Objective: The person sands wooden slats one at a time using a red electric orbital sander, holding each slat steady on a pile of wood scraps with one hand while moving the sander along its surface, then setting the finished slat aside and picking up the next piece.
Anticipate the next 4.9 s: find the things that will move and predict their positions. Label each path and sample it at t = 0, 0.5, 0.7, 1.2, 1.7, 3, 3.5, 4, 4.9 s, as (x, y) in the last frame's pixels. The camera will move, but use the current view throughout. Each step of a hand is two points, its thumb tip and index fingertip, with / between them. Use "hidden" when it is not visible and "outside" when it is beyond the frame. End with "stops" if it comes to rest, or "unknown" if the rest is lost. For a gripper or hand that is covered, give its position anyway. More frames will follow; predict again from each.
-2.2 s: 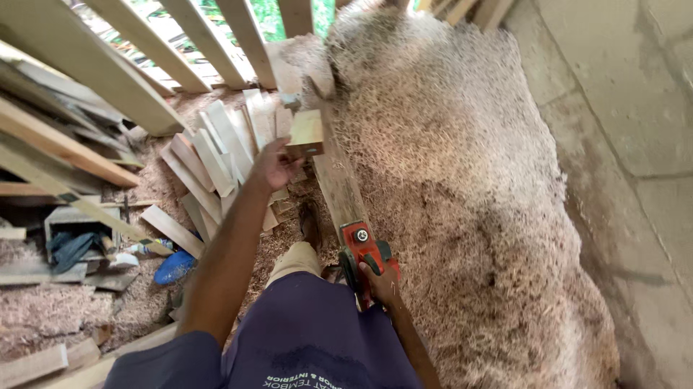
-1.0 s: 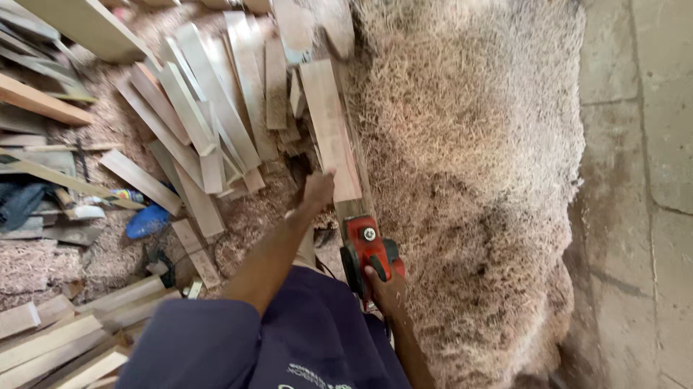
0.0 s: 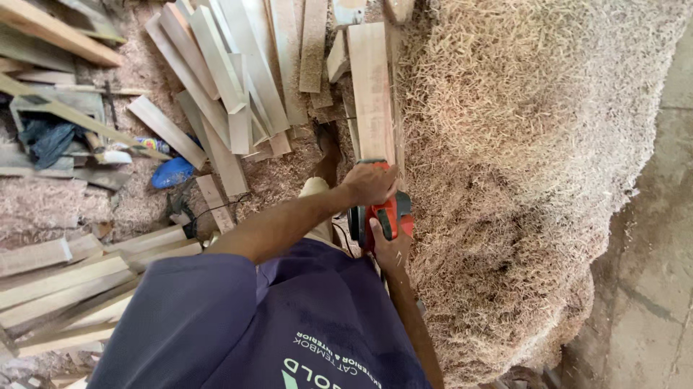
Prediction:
red electric planer: (378, 207) (377, 134) (375, 121) (378, 213) (374, 165) (380, 108) (377, 210) (375, 150) (368, 78)
pale wooden slat: (371, 97) (371, 97) (367, 63) (369, 107) (368, 98) (366, 102) (371, 106) (371, 90) (371, 107)
left hand: (396, 183)/(386, 176) (373, 53)/(371, 33) (367, 52)/outside (363, 61)/(345, 0) (364, 59)/outside (352, 57)/outside (354, 59)/(345, 9) (359, 56)/outside (354, 191)/(352, 198)
right hand: (374, 219)/(380, 223) (367, 142)/(375, 136) (366, 138)/(374, 135) (369, 235)/(380, 226) (361, 178)/(372, 170) (369, 129)/(376, 128) (368, 234)/(376, 226) (362, 165)/(370, 163) (357, 80)/(366, 82)

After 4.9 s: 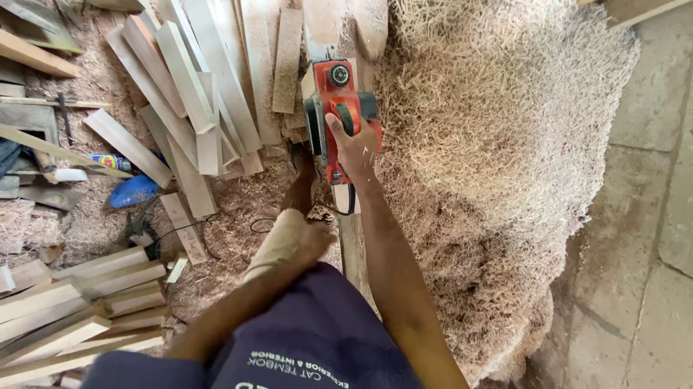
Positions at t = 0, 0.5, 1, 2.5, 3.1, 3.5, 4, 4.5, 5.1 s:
red electric planer: (340, 113) (341, 112) (346, 152) (362, 151) (365, 169) (363, 171) (360, 113) (395, 266) (367, 256)
pale wooden slat: (343, 140) (345, 145) (349, 188) (356, 196) (354, 190) (355, 189) (357, 187) (351, 180) (343, 169)
left hand: (327, 216)/(325, 222) (350, 193)/(338, 192) (348, 234)/(340, 231) (324, 117)/(330, 112) (321, 121)/(326, 117) (322, 123)/(326, 117) (319, 117)/(329, 113) (350, 205)/(327, 195) (323, 188)/(321, 192)
right hand: (329, 116)/(338, 115) (337, 119)/(341, 123) (339, 159)/(345, 163) (364, 157)/(367, 168) (367, 176)/(373, 171) (365, 184)/(369, 199) (362, 118)/(361, 127) (393, 276)/(396, 284) (363, 266)/(367, 259)

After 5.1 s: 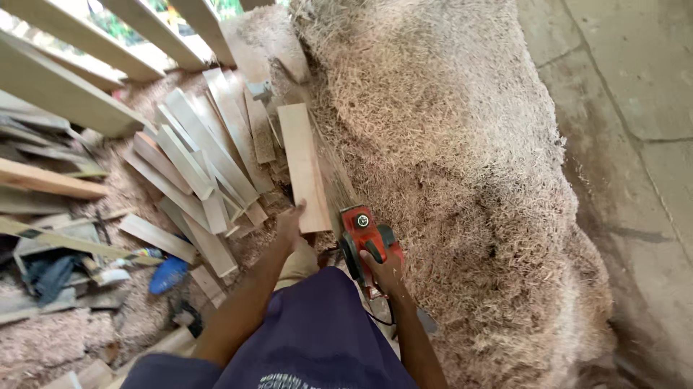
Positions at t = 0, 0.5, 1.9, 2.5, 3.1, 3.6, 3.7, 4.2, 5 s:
red electric planer: (366, 246) (364, 243) (367, 236) (368, 236) (375, 250) (380, 259) (379, 261) (378, 260) (344, 218)
pale wooden slat: (304, 168) (281, 134) (300, 115) (298, 116) (308, 177) (300, 193) (311, 187) (309, 154) (304, 153)
left hand: (305, 198)/(309, 206) (266, 140)/(274, 151) (281, 107)/(294, 121) (279, 107)/(290, 117) (306, 200)/(298, 201) (312, 205)/(323, 179) (316, 207)/(338, 188) (311, 166)/(328, 149) (282, 114)/(273, 123)
right hand: (363, 254)/(369, 250) (360, 247)/(363, 244) (367, 239)/(372, 242) (368, 240)/(371, 242) (375, 257)/(379, 259) (379, 272)/(381, 277) (380, 273)/(382, 279) (377, 271)/(385, 277) (338, 234)/(346, 235)

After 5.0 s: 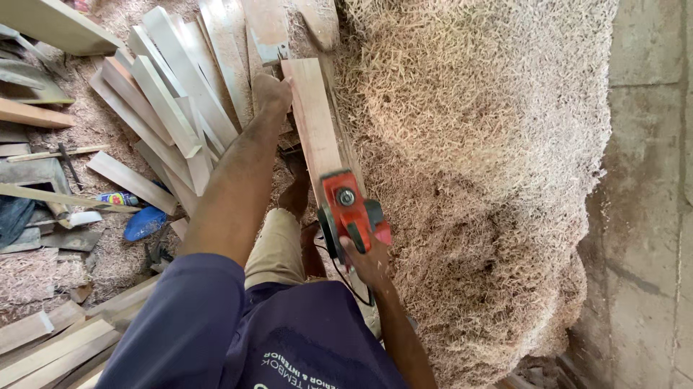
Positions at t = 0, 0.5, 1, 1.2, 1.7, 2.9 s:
red electric planer: (351, 219) (327, 136) (353, 234) (346, 211) (328, 156) (350, 209)
pale wooden slat: (315, 130) (312, 124) (319, 133) (316, 129) (312, 105) (322, 125)
right hand: (343, 239)/(349, 236) (318, 155)/(334, 145) (346, 258)/(355, 246) (338, 232)/(342, 236) (321, 186)/(323, 177) (342, 228)/(349, 223)

